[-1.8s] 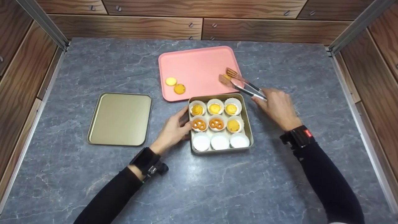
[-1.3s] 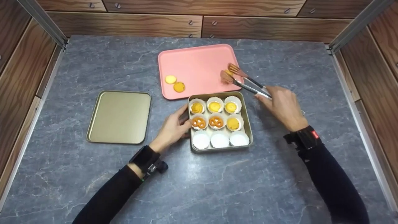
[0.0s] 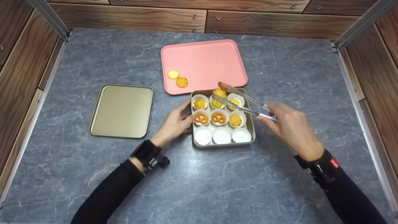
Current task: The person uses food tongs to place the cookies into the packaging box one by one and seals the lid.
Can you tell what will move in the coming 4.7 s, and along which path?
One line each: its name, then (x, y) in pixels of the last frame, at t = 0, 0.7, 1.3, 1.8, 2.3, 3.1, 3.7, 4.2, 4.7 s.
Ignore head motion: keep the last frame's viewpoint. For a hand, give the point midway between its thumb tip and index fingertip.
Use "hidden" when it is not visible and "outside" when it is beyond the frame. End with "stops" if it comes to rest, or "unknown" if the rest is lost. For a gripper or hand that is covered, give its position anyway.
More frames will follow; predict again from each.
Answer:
metal food tongs: (255, 108) (244, 129) (239, 135) (239, 135) (242, 132) (239, 100) (224, 83) (215, 76) (214, 73)
square gold tin box with paper cups: (222, 118) (221, 117) (221, 118) (221, 118) (221, 118) (222, 117) (222, 118) (222, 111) (224, 109)
flower-shaped golden cookie: (220, 94) (202, 122) (197, 131) (197, 135) (195, 125) stops
left hand: (198, 110) (198, 111) (198, 111) (198, 111) (198, 110) (198, 110) (198, 109) (200, 104) (202, 100)
right hand: (266, 116) (257, 137) (251, 141) (251, 141) (255, 138) (249, 106) (233, 92) (224, 88) (223, 84)

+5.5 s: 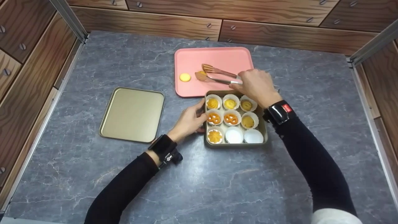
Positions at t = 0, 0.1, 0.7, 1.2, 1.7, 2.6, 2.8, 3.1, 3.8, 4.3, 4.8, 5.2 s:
metal food tongs: (234, 79) (235, 79) (241, 82) (249, 83) (259, 92) (273, 117) (274, 122) (276, 126) (278, 137) stops
round golden-brown speckled cookie: (202, 74) (202, 74) (208, 73) (215, 71) (222, 78) (234, 101) (234, 106) (235, 112) (232, 129) (230, 132) stops
right hand: (241, 90) (241, 90) (247, 93) (256, 95) (267, 103) (283, 127) (284, 131) (285, 135) (287, 144) stops

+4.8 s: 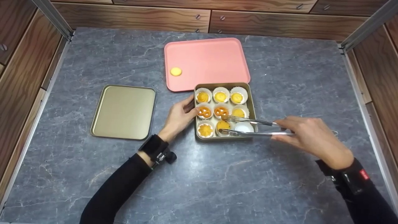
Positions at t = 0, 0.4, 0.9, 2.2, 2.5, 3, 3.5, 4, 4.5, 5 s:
metal food tongs: (271, 128) (271, 128) (271, 127) (251, 92) (241, 85) (224, 77) (216, 71) (209, 70) (207, 71) (213, 69)
right hand: (277, 134) (277, 133) (277, 133) (257, 98) (247, 91) (233, 87) (225, 81) (217, 81) (215, 81) (221, 80)

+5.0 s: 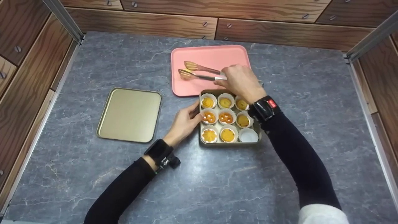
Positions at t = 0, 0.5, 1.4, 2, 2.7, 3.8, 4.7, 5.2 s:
metal food tongs: (218, 75) (229, 78) (251, 92) (272, 111) (292, 131) (297, 133) (295, 131) (297, 120)
round pale yellow cookie: (186, 73) (194, 72) (210, 80) (226, 97) (242, 122) (246, 136) stops
right hand: (226, 86) (235, 89) (255, 100) (276, 118) (296, 139) (300, 139) (297, 137) (300, 126)

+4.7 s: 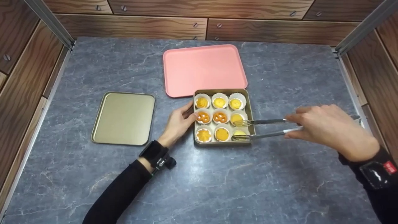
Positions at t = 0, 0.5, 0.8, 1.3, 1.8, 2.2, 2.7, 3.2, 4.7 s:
metal food tongs: (287, 126) (290, 115) (294, 105) (289, 99) (290, 104) (291, 107) (290, 109) (290, 109) (293, 114)
right hand: (289, 132) (293, 121) (299, 111) (295, 108) (295, 114) (295, 118) (295, 122) (297, 116) (268, 119)

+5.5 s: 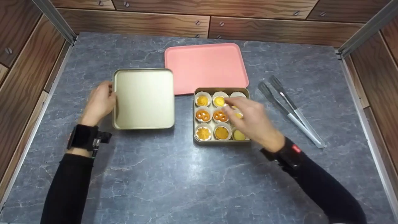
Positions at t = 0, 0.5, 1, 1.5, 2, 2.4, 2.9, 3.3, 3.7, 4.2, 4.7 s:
square gold tin lid: (144, 99) (174, 97) (187, 89) (205, 81) (221, 89) (223, 94) (227, 100) (225, 106) (225, 109) (226, 111) (225, 113)
left hand: (124, 93) (150, 87) (163, 85) (176, 86) (189, 94) (194, 101) (195, 110) (201, 110) (200, 110) (202, 113) (202, 115)
right hand: (229, 108) (211, 104) (226, 95) (244, 87) (257, 90) (258, 95) (261, 99) (257, 104) (258, 105) (256, 106) (256, 108)

